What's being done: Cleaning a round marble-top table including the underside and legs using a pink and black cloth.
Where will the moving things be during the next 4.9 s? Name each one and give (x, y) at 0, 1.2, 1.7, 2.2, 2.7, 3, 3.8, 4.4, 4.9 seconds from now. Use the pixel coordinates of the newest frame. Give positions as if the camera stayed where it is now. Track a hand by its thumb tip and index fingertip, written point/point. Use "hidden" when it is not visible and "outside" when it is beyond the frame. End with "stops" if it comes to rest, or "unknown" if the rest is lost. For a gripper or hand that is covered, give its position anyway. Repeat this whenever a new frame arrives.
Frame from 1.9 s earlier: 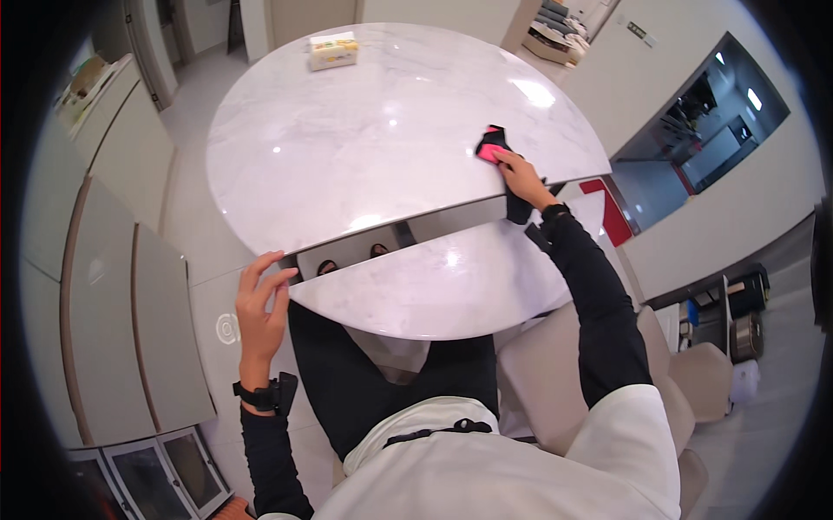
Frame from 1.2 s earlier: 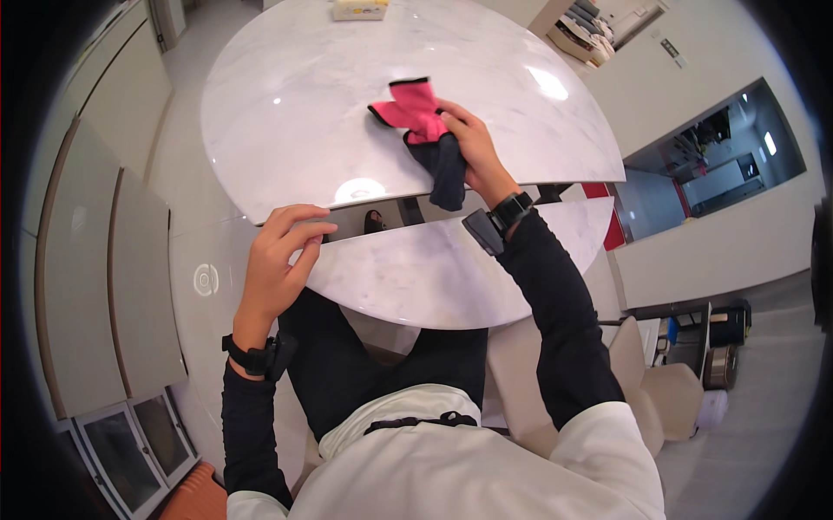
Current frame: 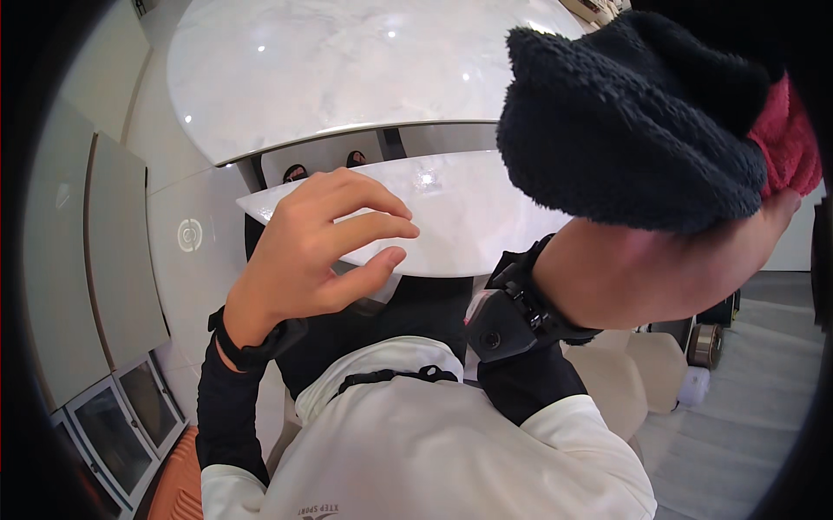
pink and black cloth: (660, 122) (341, 197) (554, 152) (414, 151) (407, 148) (297, 234) (348, 186) (410, 178) (404, 160)
left hand: (386, 254)/(402, 232) (307, 266)/(311, 259) (298, 257)/(302, 255) (323, 262)/(324, 250) (320, 270)/(324, 264) (322, 287)/(320, 250) (308, 132)/(313, 128) (366, 211)/(373, 208) (355, 243)/(362, 238)
right hand: (767, 170)/(743, 91) (321, 220)/(295, 194) (555, 158)/(550, 144) (409, 161)/(393, 149) (418, 160)/(399, 146) (337, 236)/(307, 222) (387, 247)/(382, 219) (380, 240)/(380, 212) (385, 240)/(380, 215)

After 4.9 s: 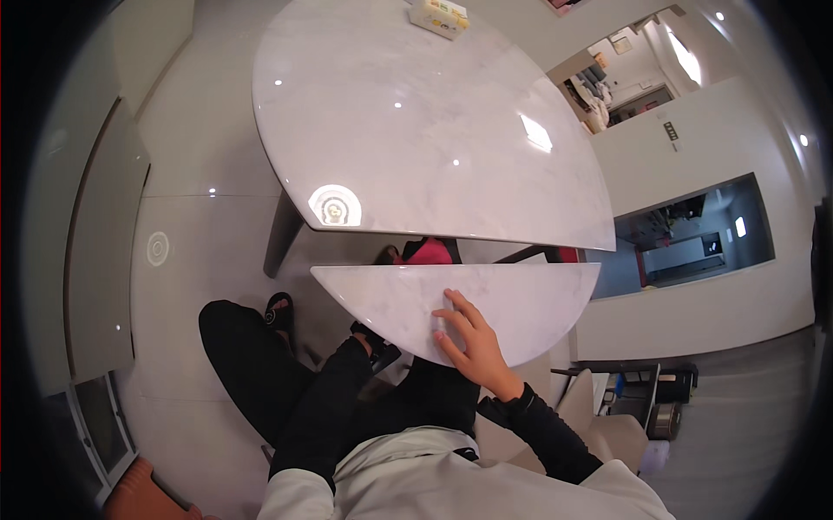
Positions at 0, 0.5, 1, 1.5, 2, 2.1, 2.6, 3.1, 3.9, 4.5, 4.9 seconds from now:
pink and black cloth: (428, 252) (421, 254) (414, 256) (407, 257) (355, 346) (358, 347) (401, 372) (547, 334) (536, 243) (549, 269) (545, 268)
left hand: (370, 324)/(375, 319) (368, 285)/(372, 283) (377, 260)/(381, 261) (359, 283)/(364, 283) (361, 313)/(363, 305) (363, 319)/(363, 307) (399, 377)/(401, 366) (539, 313)/(533, 308) (521, 241)/(520, 237) (519, 257)/(521, 253) (483, 275)/(487, 252)
right hand: (439, 336)/(436, 313) (437, 348)/(431, 320) (441, 347)/(428, 322) (448, 359)/(439, 344) (449, 371)/(444, 368) (454, 368)/(444, 369) (471, 389)/(458, 382) (557, 333)/(564, 317) (547, 228)/(550, 224) (544, 247)/(548, 239) (550, 240)/(554, 238)

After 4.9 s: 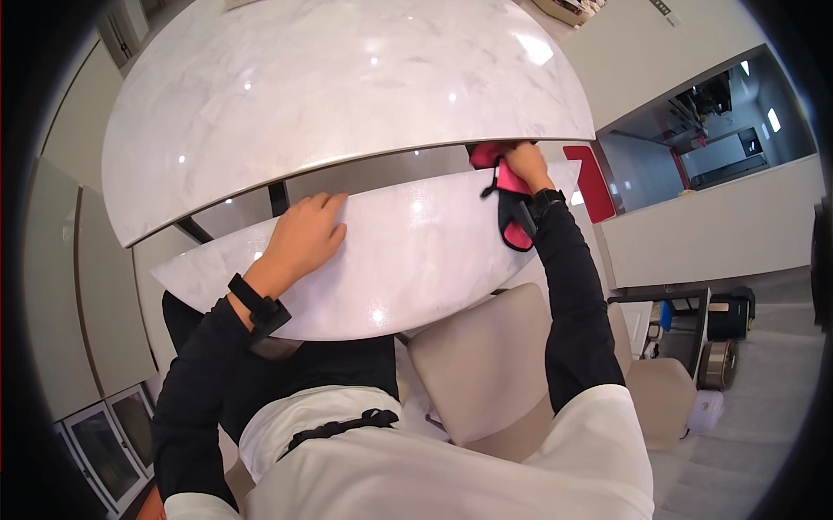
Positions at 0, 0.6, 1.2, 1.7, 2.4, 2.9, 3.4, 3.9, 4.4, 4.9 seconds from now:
pink and black cloth: (506, 186) (503, 176) (489, 164) (478, 160) (485, 174) (517, 228) (439, 339) (437, 342) (440, 352) (452, 352)
curved marble table leaf: (391, 259) (391, 259) (391, 259) (391, 259) (391, 259) (391, 259) (391, 259) (371, 262) (363, 271) (360, 275)
left hand: (338, 225)/(342, 194) (335, 224)/(338, 196) (337, 219)/(341, 195) (335, 218)/(341, 193) (327, 225)/(337, 192) (274, 342)/(290, 333) (250, 343)/(260, 337) (243, 323)/(247, 301) (231, 328)/(241, 304) (228, 331)/(239, 308)
right hand: (499, 148)/(511, 145) (477, 139)/(470, 136) (458, 143)/(460, 136) (468, 132)/(470, 122) (488, 166)/(479, 157) (532, 258)/(533, 246) (469, 301)/(462, 291) (460, 303)/(442, 293) (469, 298)/(452, 290) (478, 304)/(462, 296)

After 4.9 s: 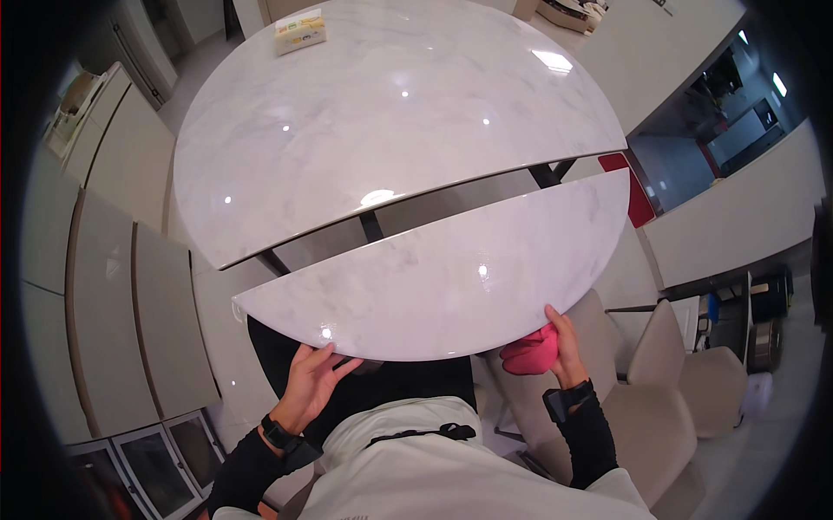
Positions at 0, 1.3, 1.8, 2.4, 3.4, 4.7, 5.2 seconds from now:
pink and black cloth: (530, 351) (488, 263) (488, 255) (483, 233) (501, 209) (511, 213) (499, 219)
curved marble table leaf: (449, 286) (459, 215) (467, 211) (460, 221) (413, 119) stops
left hand: (330, 342)/(336, 323) (347, 259)/(342, 232) (360, 253)/(344, 224) (340, 256)/(332, 231) (437, 220)/(445, 206) (451, 240)/(459, 236) (420, 257)/(430, 249)
right hand: (549, 305)/(534, 301) (483, 231)/(488, 215) (479, 232)/(484, 211) (471, 218)/(478, 191) (487, 201)/(501, 182) (500, 216)/(510, 206) (475, 215)/(485, 206)

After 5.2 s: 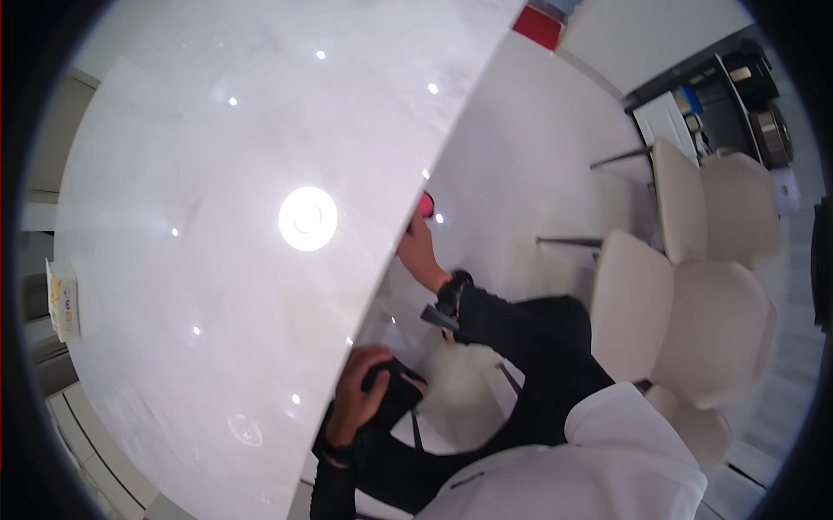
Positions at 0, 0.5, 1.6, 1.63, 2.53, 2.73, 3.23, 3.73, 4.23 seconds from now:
pink and black cloth: (426, 205) (424, 262) (354, 230) (352, 234) (381, 185) (398, 170) (337, 150) (257, 242) (218, 278)
left hand: (385, 372)/(387, 358) (361, 366)/(344, 353) (316, 321)/(295, 306) (314, 323)/(291, 309) (309, 298)/(296, 283) (313, 303)/(304, 289) (271, 352)/(250, 339) (243, 371)/(213, 371) (244, 378)/(215, 383)
right hand: (394, 227)/(396, 203) (392, 179)/(386, 174) (331, 181)/(326, 176) (328, 180)/(323, 176) (381, 165)/(392, 134) (389, 174)/(403, 129) (307, 171)/(287, 150) (249, 313)/(225, 316) (245, 328)/(219, 328)

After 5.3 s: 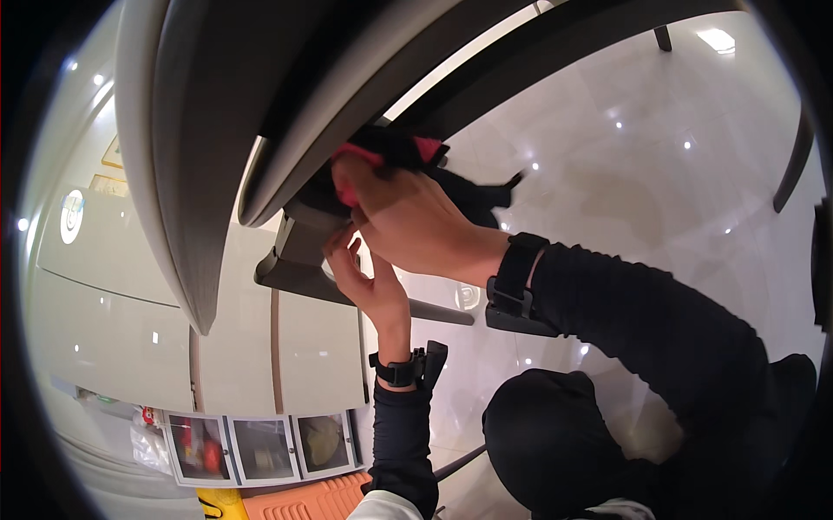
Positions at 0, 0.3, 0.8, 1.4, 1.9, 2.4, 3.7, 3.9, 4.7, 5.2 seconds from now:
pink and black cloth: (397, 162) (370, 180) (340, 203) (416, 223) (494, 203) (695, 39) hidden hidden hidden hidden
left hand: (376, 237)/(358, 221) (364, 244)/(345, 233) (367, 242)/(349, 230) (429, 260)/(392, 228) (486, 245)/(455, 188) (574, 158)/(579, 115) (542, 197)/(549, 191) (521, 209)/(529, 207) (512, 224)/(518, 222) (525, 213)/(534, 208)
right hand: (369, 202)/(354, 182) (366, 199)/(352, 181) (347, 218)/(324, 185) (412, 255)/(396, 223) (502, 262)/(453, 219) (578, 6)/outside unknown

